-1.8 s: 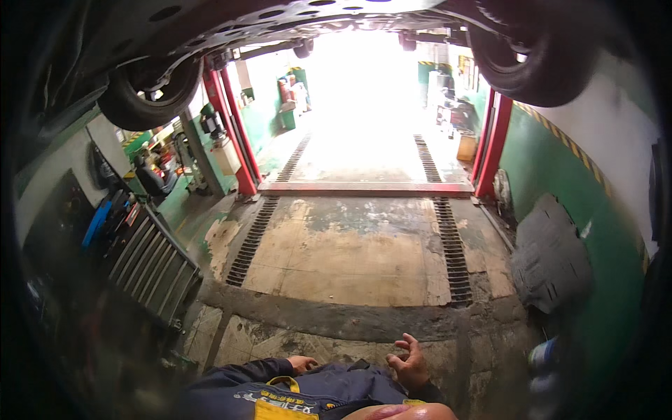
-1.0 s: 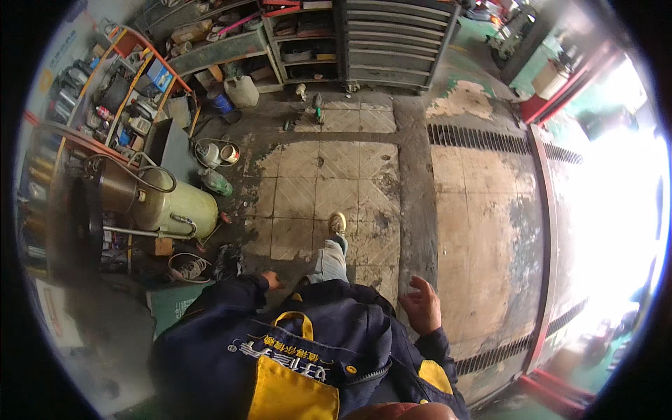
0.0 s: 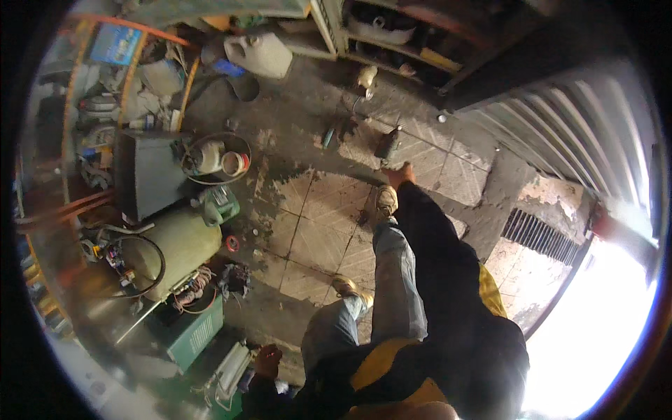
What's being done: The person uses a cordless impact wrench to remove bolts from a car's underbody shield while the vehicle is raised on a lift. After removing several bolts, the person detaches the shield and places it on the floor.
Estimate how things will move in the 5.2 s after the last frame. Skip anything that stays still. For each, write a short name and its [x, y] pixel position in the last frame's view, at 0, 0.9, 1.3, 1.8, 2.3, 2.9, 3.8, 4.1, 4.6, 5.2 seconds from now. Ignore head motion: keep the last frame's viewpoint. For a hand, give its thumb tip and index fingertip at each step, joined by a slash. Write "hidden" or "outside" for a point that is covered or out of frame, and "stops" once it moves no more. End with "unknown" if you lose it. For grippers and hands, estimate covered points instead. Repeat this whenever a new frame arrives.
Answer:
cordless impact wrench: [388, 144] [389, 215] [503, 315] outside hidden hidden hidden hidden outside outside
left hand: [281, 356]/[280, 350] [401, 271]/[405, 228] unknown
right hand: [385, 166]/[400, 168] [388, 278]/[430, 247] outside unknown

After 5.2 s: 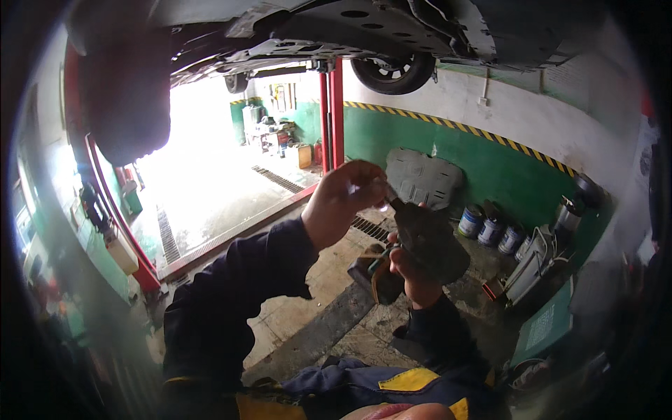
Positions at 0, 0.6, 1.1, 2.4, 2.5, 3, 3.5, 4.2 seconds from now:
cordless impact wrench: [420, 248] [387, 166] [394, 148] [390, 144] [391, 145] [401, 111] [397, 58] [391, 54]
silver socket: [387, 192] [363, 110] [370, 113] [365, 114] [365, 114] hidden hidden hidden
left hand: [379, 188]/[382, 178] [356, 111]/[367, 101] [368, 102]/[366, 109] [359, 110]/[358, 114] [363, 109]/[365, 112] [385, 73]/[391, 73] [385, 25]/[389, 30] [373, 17]/[391, 15]
right hand: [388, 258]/[418, 212] [363, 169]/[373, 154] [373, 154]/[386, 133] [371, 148]/[383, 128] [371, 149]/[382, 128] [375, 116]/[384, 99] [375, 59]/[399, 38] [354, 58]/[363, 43]

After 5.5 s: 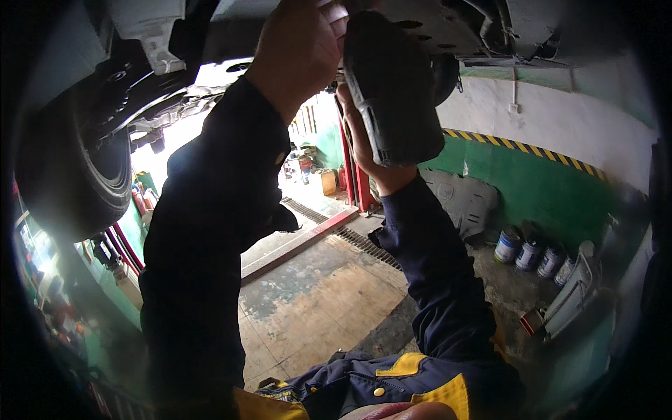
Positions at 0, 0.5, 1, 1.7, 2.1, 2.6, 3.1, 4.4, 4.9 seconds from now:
cordless impact wrench: [388, 92] [437, 82] [466, 78] [455, 71] [453, 71] [456, 80] [457, 107] [482, 81] [480, 82]
left hand: outside [388, 40]/[399, 46] [438, 36]/[442, 44] [430, 22]/[434, 32] [433, 18]/[444, 29] [445, 24]/[452, 21] [429, 36]/[428, 44] [467, 59]/[473, 55] [479, 65]/[484, 60]

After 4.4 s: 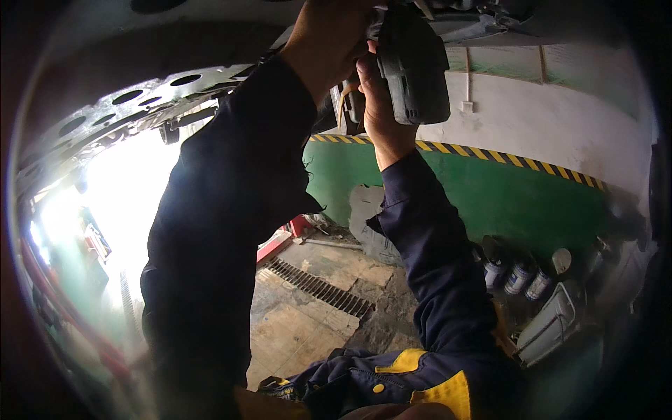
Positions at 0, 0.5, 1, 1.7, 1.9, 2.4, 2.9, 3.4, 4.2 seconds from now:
cordless impact wrench: [410, 69] [404, 73] [414, 80] [419, 79] [423, 96] [328, 353] hidden hidden hidden
left hand: [366, 20]/[382, 10] [395, 25]/[410, 14] [395, 25]/[410, 8] [382, 1]/[395, 5] [404, 13]/[408, 7] [245, 347]/[258, 343] unknown
right hand: [359, 68]/[374, 45] [345, 73]/[361, 44] [354, 78]/[360, 57] [360, 85]/[366, 61] [375, 90]/[366, 73] [315, 380]/[307, 346] unknown

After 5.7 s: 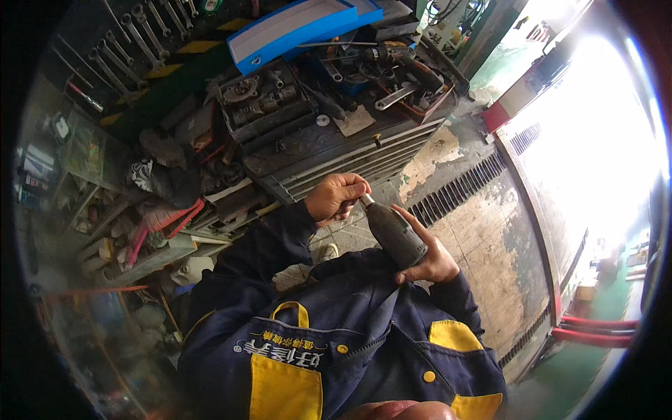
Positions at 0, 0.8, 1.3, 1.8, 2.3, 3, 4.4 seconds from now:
cordless impact wrench: [396, 235] [431, 262] [491, 337] [499, 400] [531, 380] [568, 380] [611, 352]
silver socket: [365, 198] [413, 223] [518, 301] [527, 386] [563, 381] [592, 374] hidden
left hand: [363, 183]/[367, 192] [310, 133]/[308, 116] [522, 295]/[526, 292] [535, 383]/[533, 378] [561, 374]/[564, 371] unknown
right hand: [395, 283]/[394, 208] [408, 270]/[426, 241] [482, 338]/[510, 327] [503, 395]/[520, 397] [541, 367]/[551, 368] [580, 367]/[578, 375] unknown

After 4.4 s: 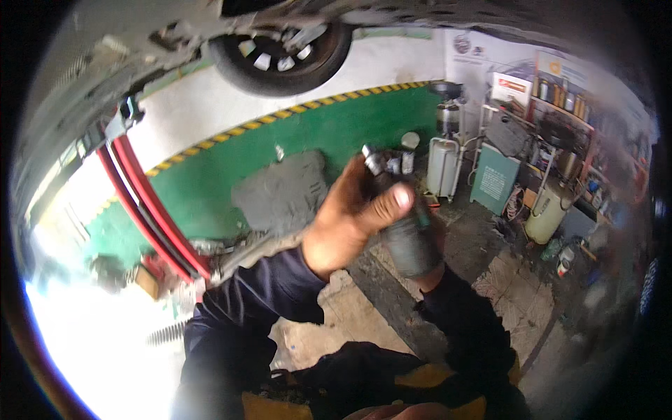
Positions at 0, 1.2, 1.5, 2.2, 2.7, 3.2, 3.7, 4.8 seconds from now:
cordless impact wrench: [404, 226] [349, 371] [320, 368] hidden hidden hidden hidden hidden
silver socket: [372, 159] [340, 369] hidden hidden hidden hidden hidden hidden
left hand: [403, 188]/[395, 161] outside outside outside [131, 419]/outside unknown
right hand: [382, 228]/[392, 195] [356, 379]/[356, 366] [328, 370]/[328, 367] [175, 350]/[177, 349] [117, 346]/[120, 345] [94, 338]/[95, 338] [67, 322]/[69, 320] [53, 279]/[53, 279]

